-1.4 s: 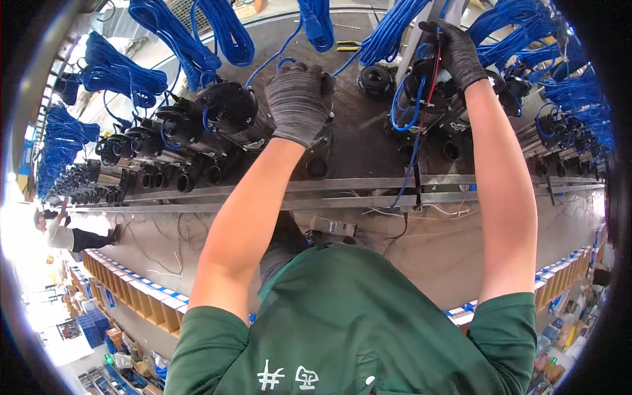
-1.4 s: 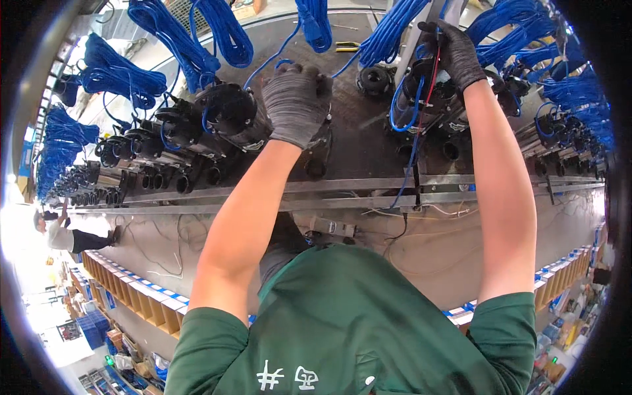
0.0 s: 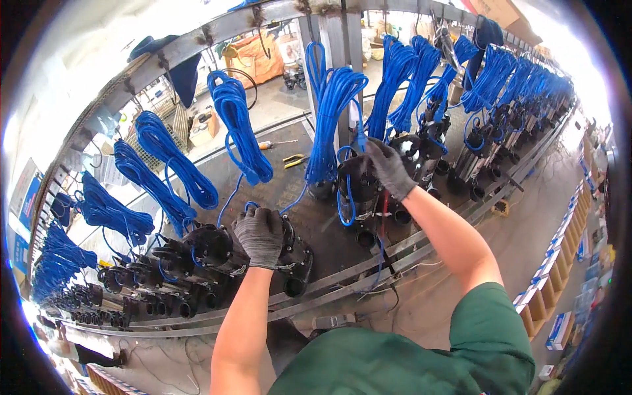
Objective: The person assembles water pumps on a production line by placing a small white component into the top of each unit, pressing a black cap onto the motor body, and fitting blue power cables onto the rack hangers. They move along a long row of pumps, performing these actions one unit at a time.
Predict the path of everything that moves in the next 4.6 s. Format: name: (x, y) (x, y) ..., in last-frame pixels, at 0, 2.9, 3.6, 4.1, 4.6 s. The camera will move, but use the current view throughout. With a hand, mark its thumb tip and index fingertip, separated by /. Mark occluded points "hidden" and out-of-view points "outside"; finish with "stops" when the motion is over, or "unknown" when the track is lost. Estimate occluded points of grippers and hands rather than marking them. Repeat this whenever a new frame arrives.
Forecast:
black and steel water pump: (280, 249) (309, 268) (329, 234) (388, 201) (388, 201)
red and blue test lead: (385, 205) (415, 204) (416, 196) stops
left hand: (273, 212)/(268, 217) (266, 200)/(256, 200) (256, 206)/(250, 211) (318, 231)/(318, 222) (380, 243)/(377, 234)
right hand: (369, 144)/(364, 147) (387, 133)/(391, 128) (389, 135)/(393, 129) (395, 135)/(399, 129) (395, 136)/(400, 131)

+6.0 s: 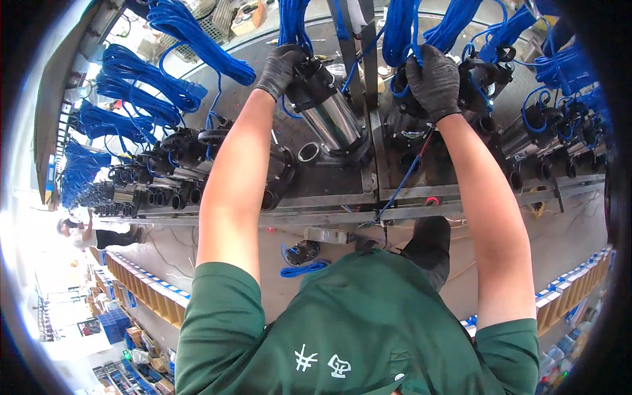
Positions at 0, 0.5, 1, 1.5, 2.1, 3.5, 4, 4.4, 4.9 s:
black and steel water pump: (326, 111) (324, 110) (341, 153) (357, 164) (337, 125) (323, 144) (309, 137) stops
left hand: (300, 54)/(307, 53) (291, 53)/(301, 50) (345, 155)/(334, 136) (389, 157)/(382, 137) (322, 62)/(314, 64) (313, 94)/(304, 98) (320, 151)/(314, 133) (352, 197)/(351, 185) (359, 184)/(358, 167)
right hand: (410, 59)/(419, 53) (409, 58)/(417, 51) (408, 60)/(416, 52) (412, 59)/(422, 54) (417, 58)/(428, 52) (419, 60)/(429, 54) stops

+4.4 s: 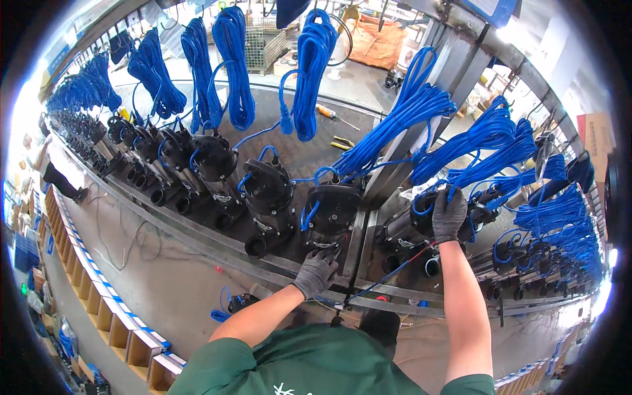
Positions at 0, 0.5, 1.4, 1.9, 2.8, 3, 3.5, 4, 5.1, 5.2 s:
red and blue test lead: (422, 252) (420, 254) (450, 259) (437, 262) (462, 233) (457, 235) (445, 246) (450, 250) (445, 255) (453, 256)
left hand: (333, 276)/(335, 266) (352, 269)/(358, 254) (390, 183)/(376, 183) (382, 174)/(372, 178) (383, 171)/(377, 174) (377, 167)/(377, 165) (391, 278)/(395, 264) (365, 308)/(366, 301) (410, 318)/(413, 312) (406, 305)/(409, 297)
right hand: (443, 190)/(448, 193) (443, 192)/(448, 192) (473, 223)/(467, 218) (457, 222)/(449, 221) (504, 200)/(497, 199) (497, 199)/(493, 197) (481, 203)/(482, 202) (484, 203)/(487, 200) (477, 205)/(481, 202) (476, 208)/(482, 205)

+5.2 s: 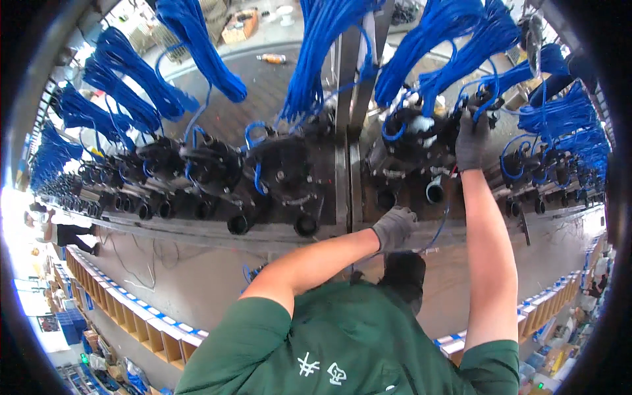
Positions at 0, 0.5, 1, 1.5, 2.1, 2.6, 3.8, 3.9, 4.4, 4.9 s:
black and steel water pump: (405, 143) (405, 143) (405, 143) (398, 166) (388, 141) (382, 138) (387, 165) (384, 160) (389, 158) (385, 175)
red and blue test lead: (453, 176) (441, 175) (435, 188) (440, 187) (440, 187) (478, 206) (451, 183) (447, 179) (448, 176) (449, 173)
left hand: (414, 241)/(416, 230) (396, 212)/(398, 207) (436, 174)/(446, 163) (442, 142)/(433, 133) (418, 88)/(420, 95) (414, 84)/(415, 88) (434, 135)/(430, 126) (428, 132)/(426, 124) (431, 135)/(431, 129) (434, 162)/(439, 155)
right hand: (467, 115)/(473, 110) (461, 115)/(466, 111) (455, 115)/(465, 109) (457, 113)/(461, 113) (462, 110)/(468, 108) (489, 144)/(492, 140) (470, 114)/(473, 114) stops

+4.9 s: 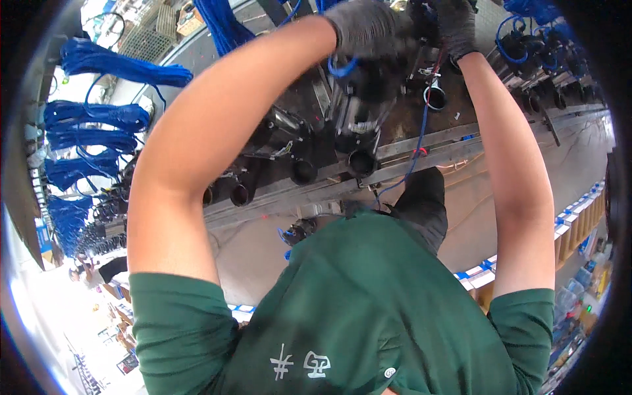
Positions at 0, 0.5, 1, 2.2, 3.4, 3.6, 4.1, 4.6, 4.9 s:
black and steel water pump: (363, 91) (369, 98) (361, 89) (372, 96) (337, 123) (332, 120) (364, 107) (361, 96) (359, 96)
red and blue test lead: (437, 67) (461, 87) (429, 86) (431, 86) (484, 114) (501, 111) (521, 63) (532, 61) (522, 57)
left hand: (410, 58)/(415, 49) (367, 64)/(354, 53) (335, 58)/(334, 48) (359, 76)/(362, 57) (348, 58)/(340, 53) (344, 54)/(334, 49) (316, 46)/(309, 52) (294, 46)/(287, 54) (289, 46)/(283, 53)
right hand: outside outside/(451, 4) outside outside (475, 25)/(468, 28) (506, 32)/(498, 41) outside (521, 4)/outside (513, 5)/(507, 2)

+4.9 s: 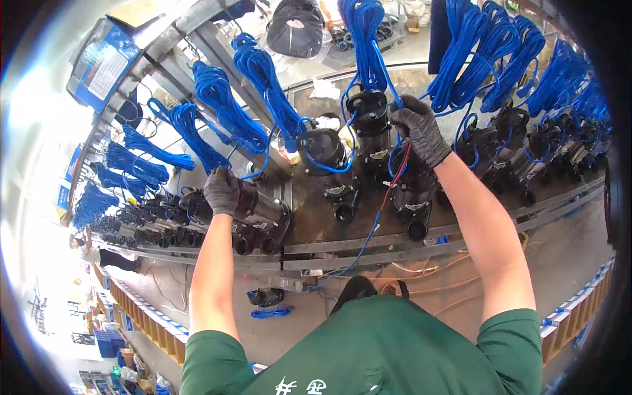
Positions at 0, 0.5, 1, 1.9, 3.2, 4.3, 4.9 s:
black and steel water pump: (255, 208) (286, 216) stops
black and steel water pump: (330, 168) (330, 168) (337, 179) (307, 178) (314, 179) (319, 180) (332, 192)
left hand: (230, 171)/(228, 174) (305, 179)/(311, 171) (332, 136)/(331, 132) (294, 114)/(295, 119) (300, 121)/(302, 123) (303, 129)/(310, 125) (344, 151)/(350, 144)
right hand: (393, 114)/(391, 112) (387, 111)/(387, 112) (387, 108)/(385, 111) (383, 113)/(378, 110) (383, 108)/(379, 106) (388, 110)/(385, 110) (394, 107)/(393, 109)

